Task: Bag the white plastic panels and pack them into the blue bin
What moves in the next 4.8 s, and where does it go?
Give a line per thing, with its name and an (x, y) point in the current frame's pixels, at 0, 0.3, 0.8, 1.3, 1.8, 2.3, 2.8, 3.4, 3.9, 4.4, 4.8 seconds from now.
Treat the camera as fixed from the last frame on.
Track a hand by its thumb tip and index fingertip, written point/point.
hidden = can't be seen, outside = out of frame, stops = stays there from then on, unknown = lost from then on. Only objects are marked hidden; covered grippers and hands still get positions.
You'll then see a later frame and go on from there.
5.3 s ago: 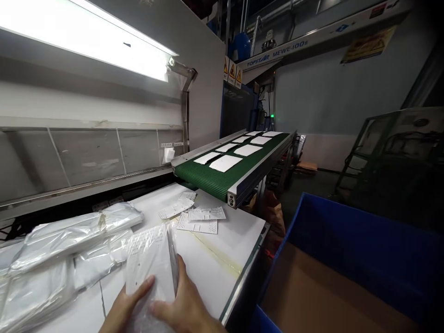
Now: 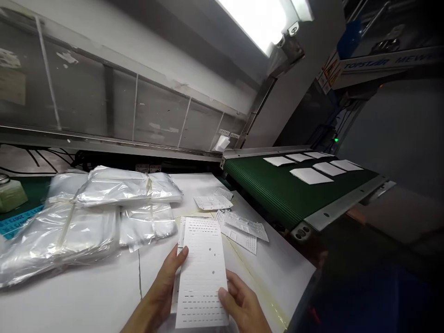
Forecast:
white slotted plastic panel: (203, 272) (216, 264) (209, 311) (202, 297) (234, 271) (201, 272) (211, 284) (213, 287) (193, 248) (182, 260) (195, 280)
white ribbed plastic panel: hidden (185, 282) (188, 278) (190, 274) (193, 270) hidden hidden hidden hidden hidden hidden
clear plastic bag: hidden hidden hidden hidden hidden hidden (153, 218) (165, 221) (154, 227) (163, 213) (161, 218)
right hand: (223, 284)/(215, 265) (246, 278)/(238, 258) (216, 258)/(207, 255) (220, 273)/(217, 243) (244, 256)/(240, 262) (218, 261)/(219, 247) (223, 272)/(222, 261) (225, 273)/(223, 260) (207, 246)/(205, 234) (193, 252)/(195, 237) (213, 268)/(209, 245)

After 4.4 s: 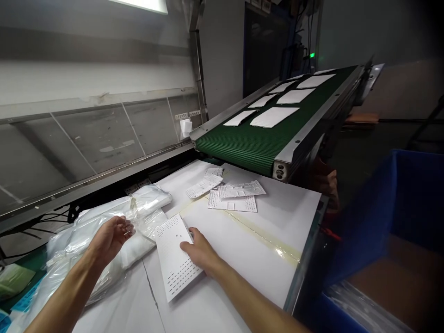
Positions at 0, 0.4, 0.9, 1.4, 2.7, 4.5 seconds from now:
white slotted plastic panel: (178, 255) (180, 270) (157, 230) (162, 252) (216, 251) (219, 279)
clear plastic bag: (144, 225) (144, 231) (137, 234) (144, 234) (200, 219) (216, 260)
left hand: (129, 221)/(123, 222) (151, 218)/(149, 215) (155, 199)/(154, 204) (155, 202)/(156, 210) (234, 295)/(241, 269) (208, 293)/(212, 269)
right hand: (183, 244)/(186, 229) (192, 251)/(190, 232) (165, 245)/(166, 218) (161, 236)/(161, 219) (243, 274)/(238, 239) (232, 305)/(236, 250)

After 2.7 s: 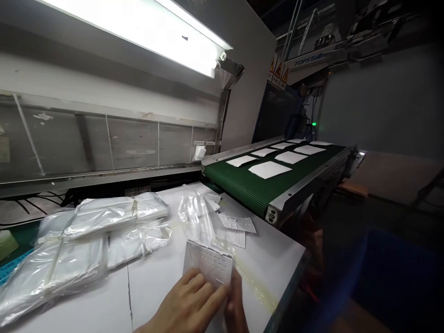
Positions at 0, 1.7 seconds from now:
white slotted plastic panel: (208, 268) (205, 295)
clear plastic bag: (201, 236) (207, 276)
left hand: (218, 309)/(227, 288) (196, 303)/(202, 284)
right hand: (228, 292)/(227, 265) (213, 321)/(223, 275)

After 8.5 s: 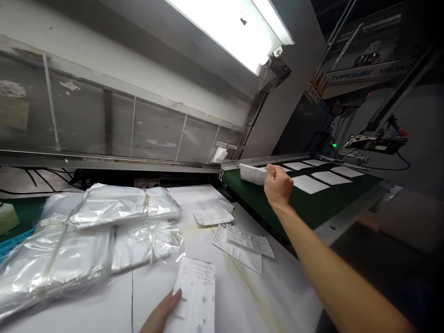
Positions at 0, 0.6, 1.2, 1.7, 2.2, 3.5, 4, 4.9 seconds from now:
white ribbed plastic panel: (194, 296) outside outside (174, 310) outside outside outside (187, 330)
white slotted plastic panel: (255, 175) outside outside (202, 327) (221, 331) (193, 284) (192, 291) (195, 276)
left hand: (175, 288)/(184, 286) (181, 307)/(208, 328) (190, 325)/(200, 305) outside/(200, 319) (180, 269)/(181, 262) (174, 249)/(167, 251) (162, 235)/(159, 234) (152, 216)/(150, 215)
right hand: (270, 168)/(266, 169) (257, 288)/(269, 324) (243, 294)/(228, 285) outside/(221, 305) outside/(234, 305) (205, 285)/(199, 271) (204, 294)/(199, 281) (204, 279)/(198, 265)

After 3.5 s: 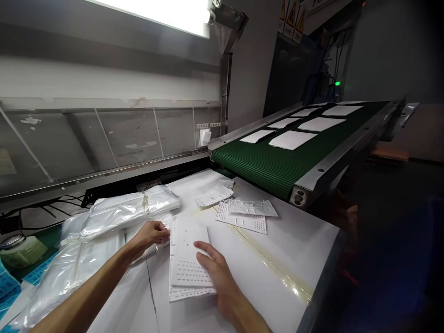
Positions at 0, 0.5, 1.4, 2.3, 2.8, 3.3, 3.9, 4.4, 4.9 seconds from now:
white ribbed plastic panel: (187, 292) (191, 305) (189, 289) (156, 268) (157, 269) (195, 272) (210, 318) outside hidden
white slotted plastic panel: (191, 254) (191, 260) (191, 248) (159, 240) (161, 239) (201, 233) (193, 282) (221, 276) hidden
clear plastic bag: (155, 236) (158, 232) (155, 229) (136, 238) (135, 234) (148, 253) (173, 288) (191, 303) (199, 268)
left hand: (172, 232)/(167, 235) (160, 224)/(159, 223) (148, 210)/(146, 210) (142, 216)/(134, 216) (134, 219)/(133, 224) unknown
right hand: (200, 252)/(197, 244) (200, 260)/(198, 251) (197, 248)/(194, 239) (162, 233)/(163, 231) (163, 236)/(164, 234) (201, 241)/(195, 237) outside (227, 307)/(222, 311) unknown

